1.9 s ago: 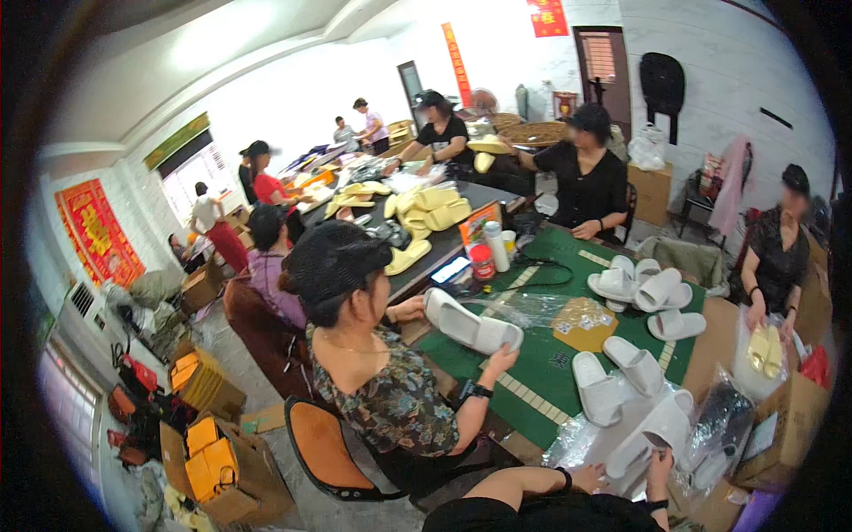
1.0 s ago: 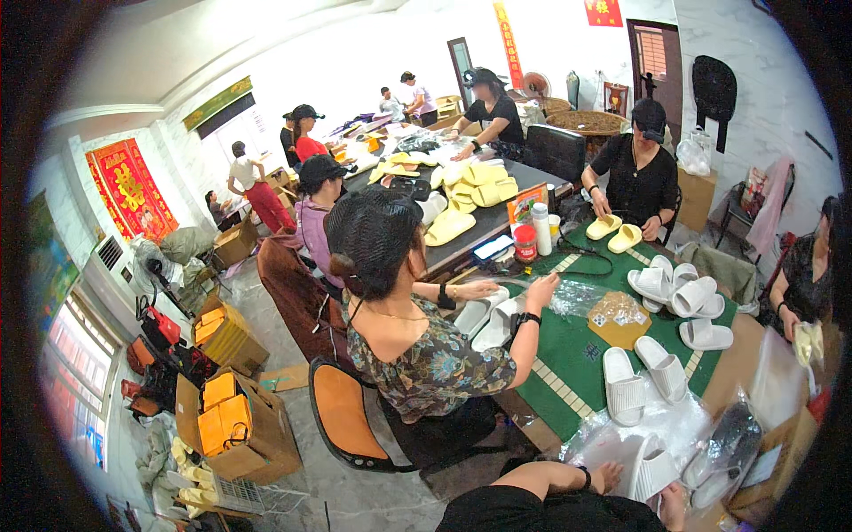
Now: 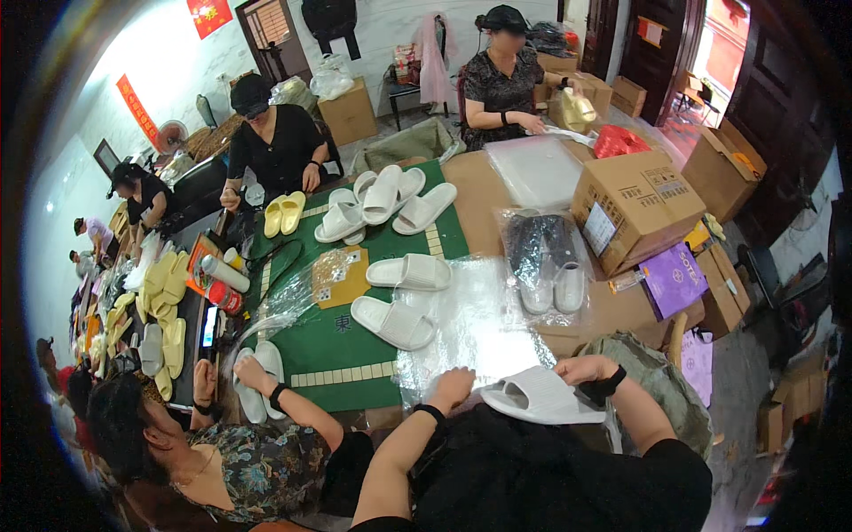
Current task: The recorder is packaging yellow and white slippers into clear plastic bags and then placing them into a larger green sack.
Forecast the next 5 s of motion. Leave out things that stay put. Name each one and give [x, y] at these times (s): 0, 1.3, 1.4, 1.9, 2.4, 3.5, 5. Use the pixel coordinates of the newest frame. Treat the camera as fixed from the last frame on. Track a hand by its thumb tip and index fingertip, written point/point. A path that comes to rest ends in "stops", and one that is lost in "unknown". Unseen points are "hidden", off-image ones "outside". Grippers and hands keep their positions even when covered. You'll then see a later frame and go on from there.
pair of white slippers: [539, 398] [531, 362] [533, 359] [522, 380] [525, 375] [524, 361] [522, 352]
clear plastic bag: [473, 339] [462, 333] [461, 333] [469, 327] [466, 326] [468, 322] [467, 318]
left hand: [475, 382]/[470, 380] [486, 342]/[486, 337] [475, 339]/[475, 340] [481, 358]/[485, 349] [477, 338]/[477, 333] [488, 347]/[497, 322] [497, 308]/[489, 314]
right hand: [559, 390]/[547, 392] [529, 377]/[530, 369] [533, 372]/[533, 366] [535, 369]/[534, 373] [536, 356]/[534, 364] [504, 375]/[508, 372] [509, 378]/[512, 373]

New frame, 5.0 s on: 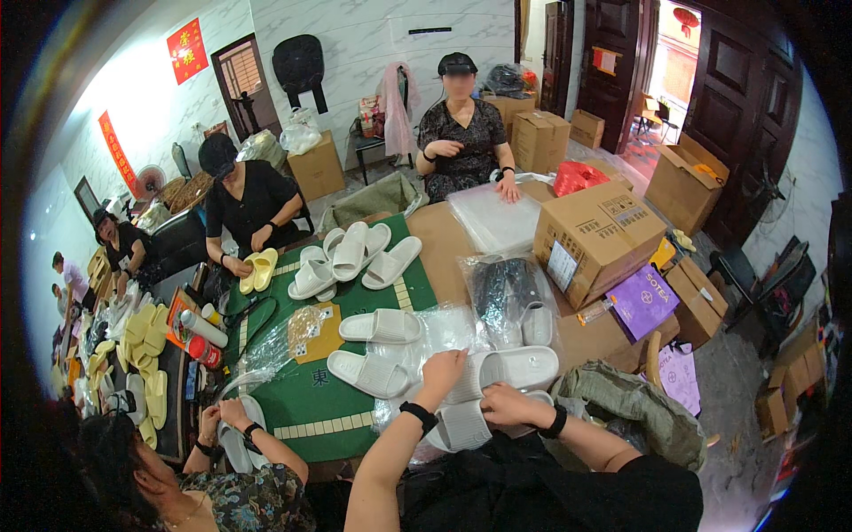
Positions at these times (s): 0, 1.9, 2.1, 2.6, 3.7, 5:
pair of white slippers: [495, 392] [500, 374] [496, 367] [483, 386] [488, 381] [493, 373]
left hand: [466, 353]/[459, 360] [510, 439]/[516, 423] [474, 414]/[471, 405] [441, 438]/[446, 421] outside [516, 441]/[542, 404]
right hand: [485, 418]/[488, 413] [509, 369]/[513, 377] [506, 356]/[510, 363] [489, 376]/[493, 383] [500, 372]/[498, 380] [501, 371]/[501, 378]

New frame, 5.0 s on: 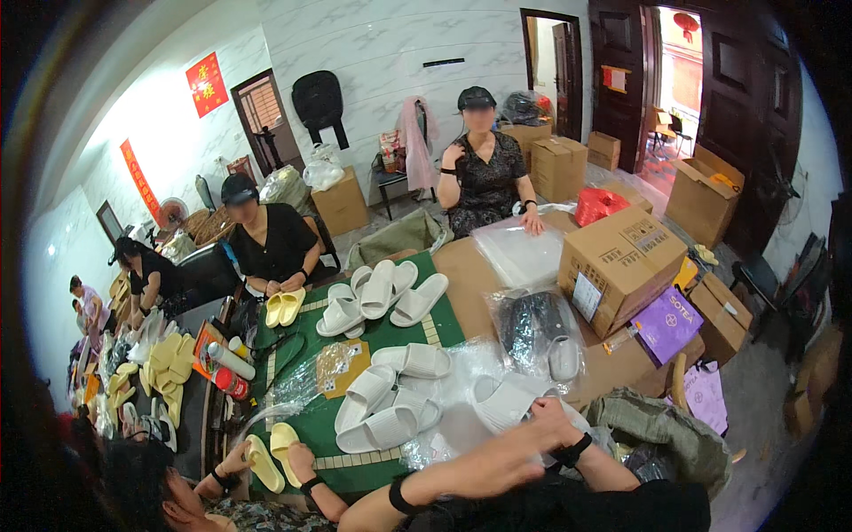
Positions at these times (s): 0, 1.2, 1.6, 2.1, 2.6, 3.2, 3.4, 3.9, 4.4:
pair of white slippers: [519, 406] [509, 419] [527, 420] [495, 414] [493, 431] [494, 421] [508, 390] [539, 394] [538, 470]
clear plastic bag: [459, 406] [459, 406] [459, 406] [459, 406] [459, 406] [459, 406] [459, 406] [459, 406] [468, 426]
left hand: [539, 474]/[565, 438] outside [500, 412]/[507, 389] [426, 445]/[419, 421] [419, 447]/[418, 424] [416, 436]/[407, 421] [417, 434]/[408, 417] [482, 468]/[479, 446] [474, 469]/[484, 459]
right hand: [528, 403]/[528, 410] [519, 407]/[520, 411] [528, 407]/[531, 415] [497, 439]/[505, 430] [498, 455]/[494, 436] [497, 447]/[499, 431] [507, 431]/[514, 415] [559, 390]/[548, 382] [550, 455]/[541, 460]

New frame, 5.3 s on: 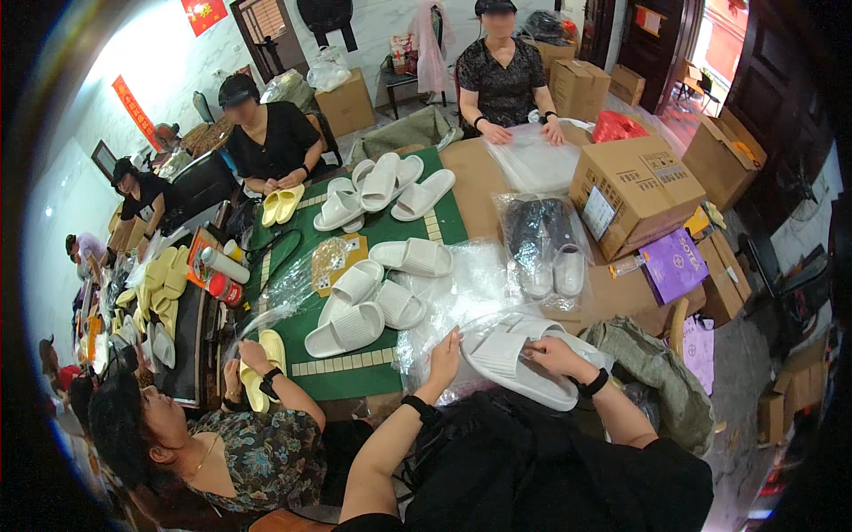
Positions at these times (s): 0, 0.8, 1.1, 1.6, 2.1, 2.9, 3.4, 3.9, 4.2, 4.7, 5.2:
pair of white slippers: [528, 359] [509, 334] [499, 310] [503, 275] [466, 316] [505, 317] [527, 361] [515, 324] [547, 221] [572, 223] [579, 188]
clear plastic bag: [493, 339] [479, 337] [479, 312] [493, 274] [464, 312] [511, 309] [523, 357] [523, 316] [562, 219] [584, 223] [584, 190]
left hand: [457, 337]/[458, 329] [492, 350]/[497, 329] [502, 355]/[514, 332] [507, 367]/[523, 344] [479, 331]/[481, 322] [455, 294]/[468, 290] [514, 330]/[518, 324] [468, 323]/[464, 311] [477, 378]/[474, 361] [474, 388]/[474, 365] [472, 384]/[474, 364]
right hand: [529, 355]/[523, 352] [503, 344]/[503, 325] [498, 332]/[503, 315] [495, 318]/[495, 296] [495, 351]/[491, 334] [576, 277]/[570, 289] [520, 363]/[515, 298] [546, 296]/[546, 287] [608, 198]/[611, 184] [619, 223]/[625, 210] [606, 205]/[614, 193]

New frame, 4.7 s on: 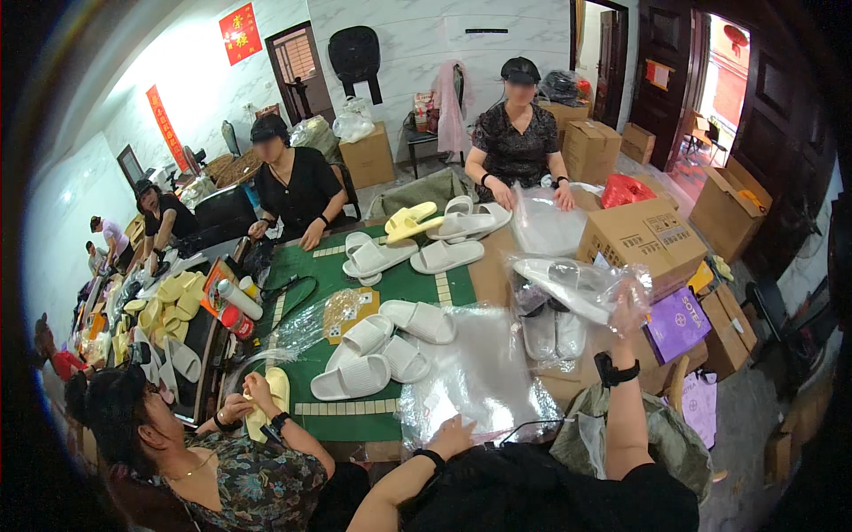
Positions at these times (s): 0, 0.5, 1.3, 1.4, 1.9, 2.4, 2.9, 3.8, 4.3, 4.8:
pair of white slippers: [572, 289] [582, 254] [563, 291] [563, 291] [563, 291] [563, 291] [563, 291] [561, 291] [563, 292] [565, 297]
clear plastic bag: [583, 289] [586, 256] [566, 302] stops
right hand: [617, 287]/[623, 275] [606, 270]/[615, 258] [503, 413]/[503, 410] [509, 407]/[508, 406] [509, 409]/[508, 409] [498, 405]/[497, 393] [527, 346]/[529, 327] [544, 352]/[562, 325] [542, 360]/[562, 335] [537, 366]/[557, 332]

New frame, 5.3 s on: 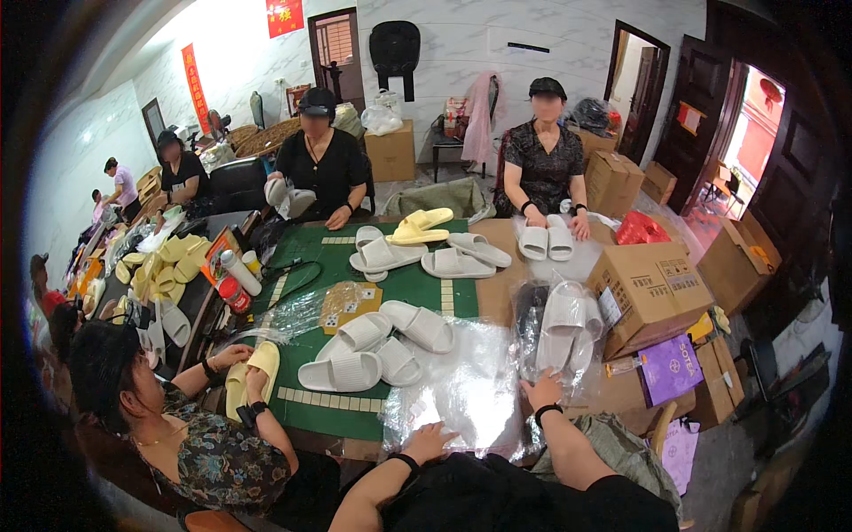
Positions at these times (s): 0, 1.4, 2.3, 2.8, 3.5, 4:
pair of white slippers: [568, 327] [573, 323] [571, 326] [570, 329] [587, 318] [508, 372]
clear plastic bag: [568, 336] [572, 332] [568, 336] [567, 338] [585, 322] [522, 357]
right hand: [528, 383]/[553, 368] [550, 362]/[552, 347] [534, 388]/[537, 377] [534, 389]/[534, 388] [561, 333]/[562, 332] [583, 329]/[579, 326]

